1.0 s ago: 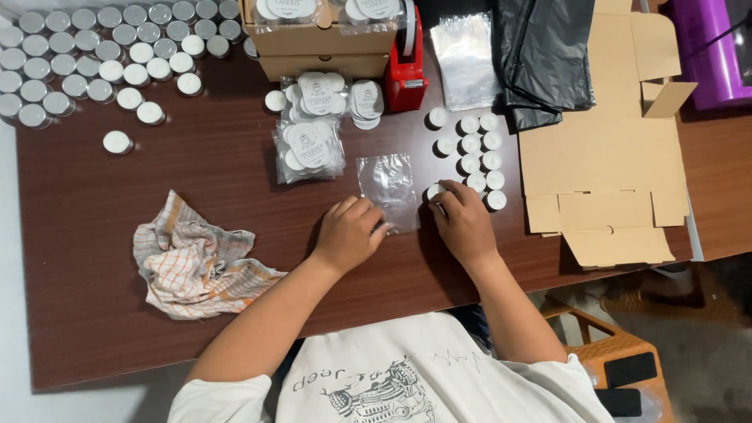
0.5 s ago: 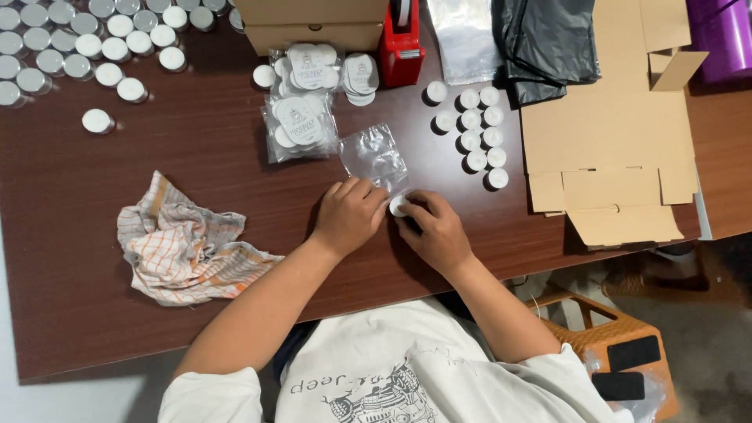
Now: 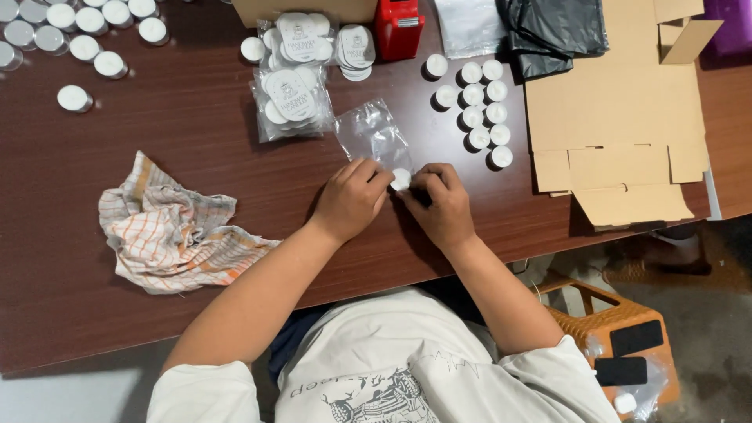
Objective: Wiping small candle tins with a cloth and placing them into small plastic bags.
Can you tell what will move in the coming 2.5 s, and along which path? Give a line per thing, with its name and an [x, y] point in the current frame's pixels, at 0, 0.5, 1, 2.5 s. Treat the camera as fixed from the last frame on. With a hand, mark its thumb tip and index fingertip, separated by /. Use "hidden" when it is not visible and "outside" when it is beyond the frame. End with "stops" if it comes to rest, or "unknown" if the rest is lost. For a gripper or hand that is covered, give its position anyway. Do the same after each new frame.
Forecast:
small white candle tin: [401, 180] [396, 159] [385, 138] [385, 138]
small white candle tin: [445, 96] [445, 96] [445, 96] [401, 176]
right hand: [407, 190]/[416, 184] [408, 172]/[405, 165] [409, 157]/[414, 157] [395, 187]/[403, 173]

